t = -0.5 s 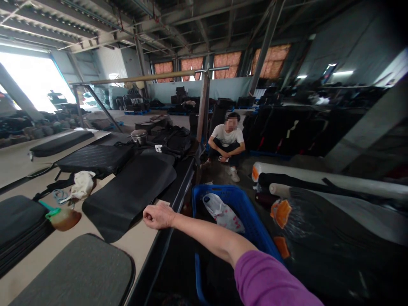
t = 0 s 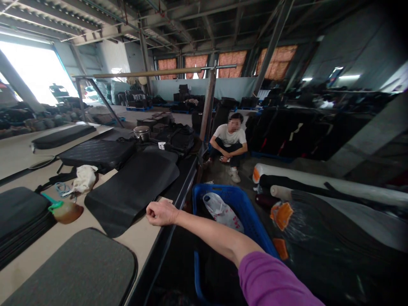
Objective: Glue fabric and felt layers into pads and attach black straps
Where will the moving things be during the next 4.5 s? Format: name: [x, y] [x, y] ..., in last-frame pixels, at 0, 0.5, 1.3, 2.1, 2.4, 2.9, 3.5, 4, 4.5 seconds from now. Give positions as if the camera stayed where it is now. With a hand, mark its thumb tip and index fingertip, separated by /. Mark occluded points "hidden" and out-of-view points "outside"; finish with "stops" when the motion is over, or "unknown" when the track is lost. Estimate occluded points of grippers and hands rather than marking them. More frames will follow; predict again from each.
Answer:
amber glue bottle with green nozzle: [66, 211] [66, 211] [66, 211] [66, 211] [66, 211] [66, 211] [66, 211] [66, 211] [44, 239]
right hand: [149, 216]/[149, 213] [130, 221]/[129, 223] [42, 304]/[51, 265] [66, 301]/[71, 263] [59, 305]/[66, 266] [66, 300]/[70, 262] [66, 299]/[72, 262] [69, 236]/[74, 218] unknown

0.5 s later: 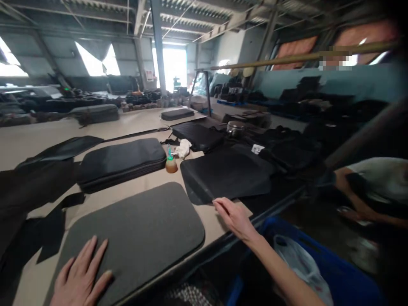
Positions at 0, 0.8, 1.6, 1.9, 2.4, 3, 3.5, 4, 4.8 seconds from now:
amber glue bottle with green nozzle: [171, 165] [171, 165] [171, 165] [171, 165] [171, 165] [171, 165] [171, 165] [162, 176] [136, 206]
left hand: [102, 273]/[109, 245] [118, 239]/[117, 218] [120, 270]/[116, 240] [97, 297]/[98, 261] outside/[97, 272] outside/[59, 300] [125, 264]/[121, 233] [138, 252]/[138, 225] [141, 260]/[136, 229]
right hand: [219, 208]/[214, 208] [157, 214]/[162, 195] [164, 223]/[169, 203] [163, 222]/[168, 202] [165, 223]/[169, 202] [165, 222]/[169, 202] [174, 186]/[177, 176] unknown

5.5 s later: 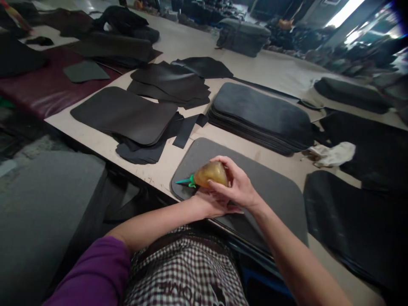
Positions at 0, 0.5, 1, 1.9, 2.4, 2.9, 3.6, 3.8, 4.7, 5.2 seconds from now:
amber glue bottle with green nozzle: [210, 175] [220, 154] [226, 145] [218, 175] [239, 177] [295, 192] [297, 175] [263, 151] [259, 147] [321, 177]
left hand: [241, 211]/[238, 187] [245, 211]/[242, 183] [247, 210]/[244, 184] [237, 202]/[240, 185] [240, 208]/[239, 191] [235, 170]/[219, 148] [243, 181]/[237, 158] [239, 180]/[229, 156] [240, 185]/[234, 161] [237, 183]/[233, 162]
right hand: [209, 182]/[212, 162] [218, 159]/[223, 143] [219, 147]/[233, 135] [214, 180]/[224, 166] [254, 175]/[240, 171] [313, 193]/[300, 187] [316, 179]/[312, 171] [268, 154]/[274, 147] [258, 152]/[266, 139] [320, 182]/[332, 169]

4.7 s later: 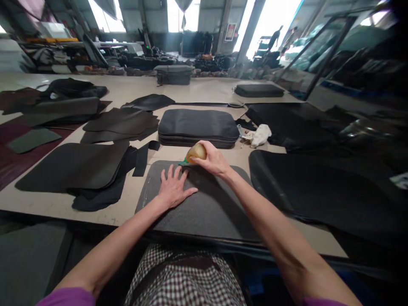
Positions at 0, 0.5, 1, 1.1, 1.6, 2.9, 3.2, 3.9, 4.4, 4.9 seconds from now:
amber glue bottle with green nozzle: [196, 154] [242, 159] [295, 172] [286, 175] [173, 210] [345, 237] [291, 205] [361, 233] [279, 178] [238, 151]
left hand: [197, 189]/[188, 170] [195, 188]/[188, 171] [191, 185]/[186, 171] [185, 181]/[184, 172] [155, 205]/[161, 194] [185, 204]/[185, 194] [208, 207]/[207, 189] [208, 202]/[207, 192] [176, 178]/[177, 177] [154, 145]/[147, 144]
right hand: [192, 159]/[195, 147] [239, 164]/[243, 152] [289, 173]/[300, 164] [285, 177]/[292, 168] [165, 225]/[172, 203] [348, 240]/[355, 225] [296, 209]/[306, 199] [369, 241]/[348, 220] unknown

